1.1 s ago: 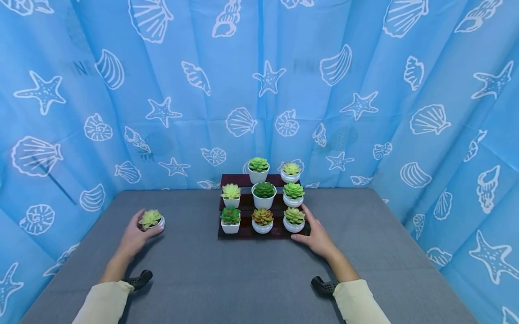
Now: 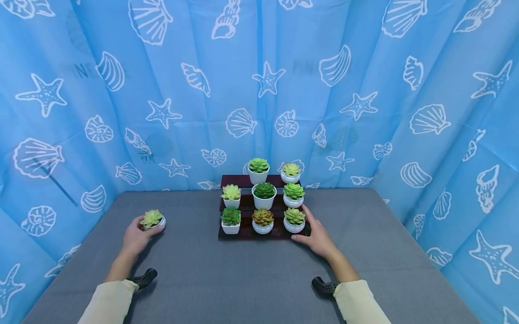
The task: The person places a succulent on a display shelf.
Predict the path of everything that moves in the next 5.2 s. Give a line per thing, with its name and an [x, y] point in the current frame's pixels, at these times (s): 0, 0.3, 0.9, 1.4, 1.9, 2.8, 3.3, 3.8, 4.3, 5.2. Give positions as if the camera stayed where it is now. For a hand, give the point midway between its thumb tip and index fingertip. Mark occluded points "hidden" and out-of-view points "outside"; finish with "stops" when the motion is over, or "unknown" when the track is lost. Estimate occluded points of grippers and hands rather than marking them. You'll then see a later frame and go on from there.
pale green succulent in round white pot: [152, 221] [152, 220] [154, 220] [157, 217] [166, 212] [192, 194] [203, 180] [213, 173] [218, 174] [228, 171]
left hand: [157, 222] [157, 221] [158, 221] [162, 218] [170, 212] [197, 194] [208, 180] [217, 174] [222, 175] [229, 174]

